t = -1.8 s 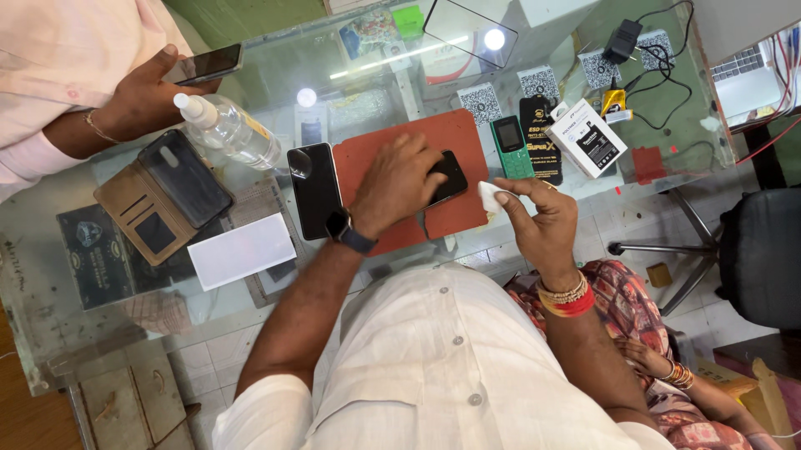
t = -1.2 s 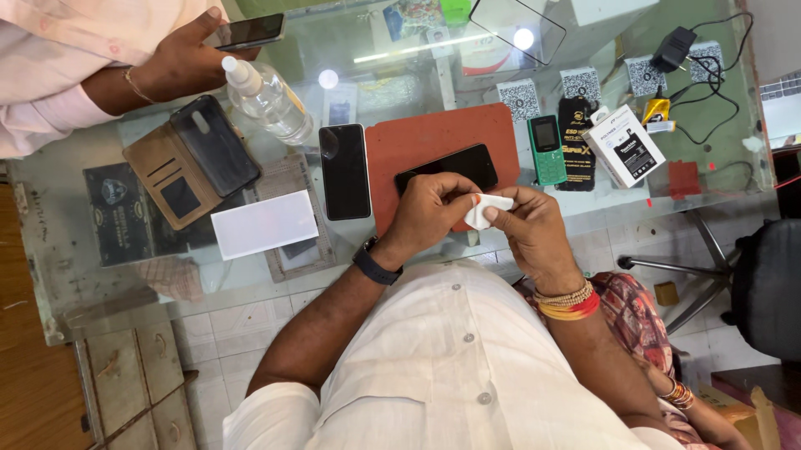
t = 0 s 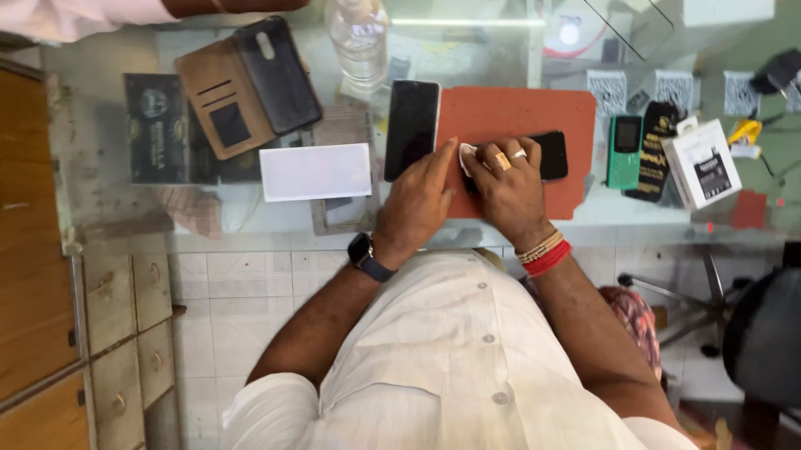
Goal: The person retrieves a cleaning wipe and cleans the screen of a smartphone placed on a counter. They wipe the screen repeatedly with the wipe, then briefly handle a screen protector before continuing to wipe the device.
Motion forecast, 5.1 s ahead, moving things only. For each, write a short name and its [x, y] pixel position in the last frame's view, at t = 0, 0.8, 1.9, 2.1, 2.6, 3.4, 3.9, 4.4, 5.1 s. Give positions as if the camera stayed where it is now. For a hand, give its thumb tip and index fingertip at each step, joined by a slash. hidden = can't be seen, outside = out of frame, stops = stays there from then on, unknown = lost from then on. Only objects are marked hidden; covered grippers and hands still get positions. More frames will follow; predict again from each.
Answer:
white cleaning wipe: [468, 157] [469, 149] [469, 182] [470, 186] [509, 172] [520, 156] stops
left hand: [452, 193]/[453, 137] [467, 188]/[440, 128] [455, 180]/[450, 122] [454, 167]/[453, 120] [470, 182]/[467, 135] [463, 159]/[470, 145] stops
right hand: [474, 177]/[466, 153] [478, 173]/[464, 148] [481, 192]/[462, 174] [482, 193]/[462, 180] [527, 178]/[502, 164] [528, 152]/[510, 140] stops

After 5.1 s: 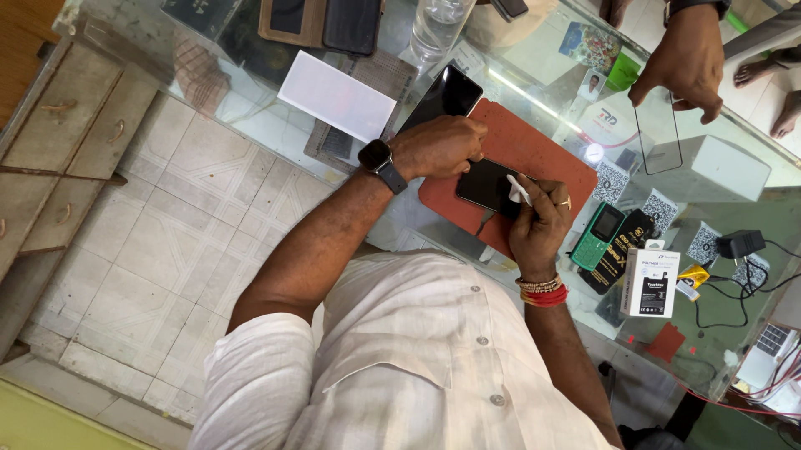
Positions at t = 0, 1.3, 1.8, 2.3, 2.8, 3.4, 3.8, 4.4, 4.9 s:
white cleaning wipe: [518, 190] [483, 169] [466, 197] [494, 186] [494, 186] [494, 186] [495, 187] [501, 186] [537, 183]
left hand: [466, 171]/[474, 163] [472, 154]/[471, 158] [452, 181]/[459, 170] [458, 195]/[465, 175] [457, 195]/[463, 168] [457, 194]/[462, 168] [458, 195]/[462, 165] [454, 192]/[453, 183] [457, 178]/[456, 175]
right hand: [525, 191]/[519, 172] [490, 185]/[483, 161] [475, 205]/[461, 188] [505, 200]/[490, 178] [504, 200]/[490, 177] [504, 201]/[491, 178] [505, 201]/[491, 179] [513, 199]/[500, 178] [545, 192]/[540, 169]

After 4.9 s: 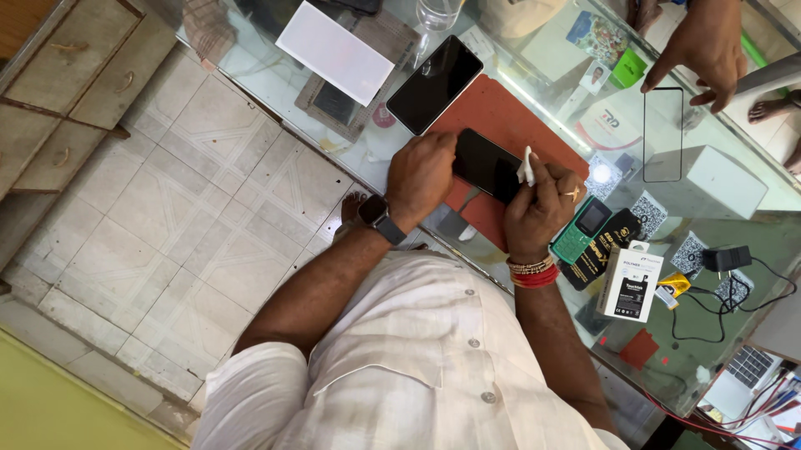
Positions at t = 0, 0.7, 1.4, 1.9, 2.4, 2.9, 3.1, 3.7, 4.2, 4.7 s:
white cleaning wipe: [527, 167] [520, 166] [475, 146] [465, 172] stops
left hand: [449, 155]/[449, 152] [406, 182]/[394, 181] [451, 149]/[470, 121] [467, 149]/[464, 145] [469, 143]/[473, 143] [468, 145]/[468, 144] [460, 149]/[468, 145] [466, 146]/[466, 145] stops
right hand: [534, 178]/[531, 152] [521, 179]/[518, 153] [470, 170]/[471, 144] [470, 191]/[467, 161] stops

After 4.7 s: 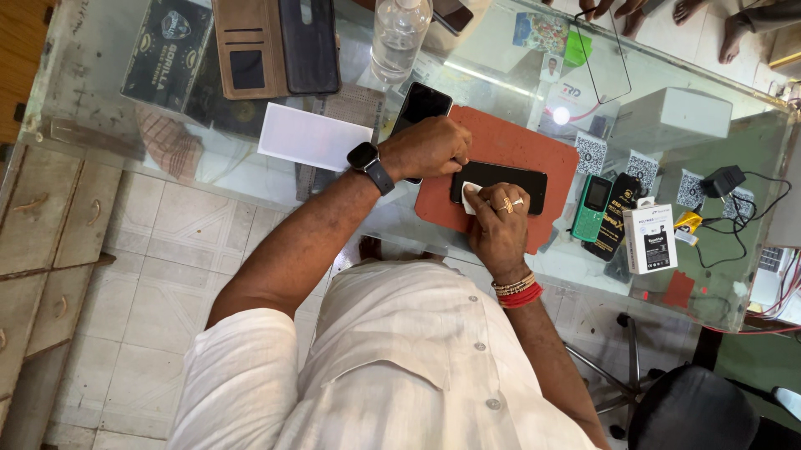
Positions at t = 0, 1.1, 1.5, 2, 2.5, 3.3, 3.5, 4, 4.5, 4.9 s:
left hand: [456, 168]/[458, 166] [456, 169]/[462, 164] [456, 163]/[460, 163] [456, 164]/[460, 163] [454, 163]/[461, 160] [454, 162]/[462, 158] [456, 157]/[463, 158] [460, 152]/[469, 152] [457, 159]/[456, 159] [455, 155]/[454, 160]

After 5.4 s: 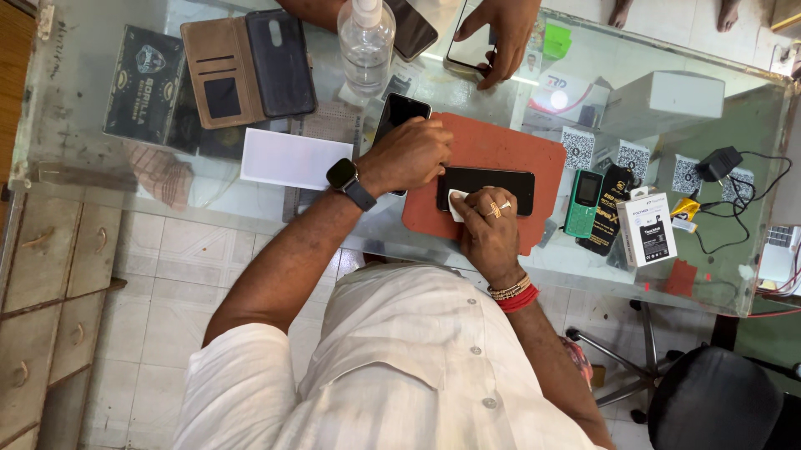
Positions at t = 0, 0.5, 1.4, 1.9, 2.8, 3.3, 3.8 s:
white cleaning wipe: [457, 204] [451, 205] [487, 212] [459, 197] [509, 204] [455, 204] [513, 200]
left hand: [439, 172]/[435, 170] [438, 152]/[433, 153] [446, 216]/[461, 166] [438, 212]/[456, 156] [414, 201]/[432, 146] [414, 209]/[430, 164] [426, 191]/[449, 148]
right hand: [469, 215]/[454, 194] [457, 215]/[448, 195] [487, 224]/[490, 207] [453, 225]/[469, 194] [449, 220]/[497, 178] [424, 238]/[474, 197] [445, 222]/[496, 187]

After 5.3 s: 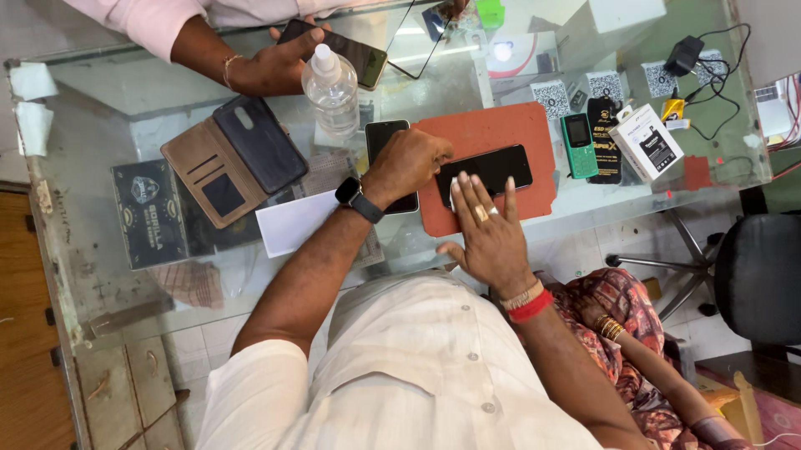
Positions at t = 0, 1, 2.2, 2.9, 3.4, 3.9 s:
left hand: [440, 161]/[447, 156] [436, 165]/[447, 154] [431, 165]/[428, 167] [428, 158]/[440, 149] [435, 161]/[447, 147] [427, 157]/[438, 135]

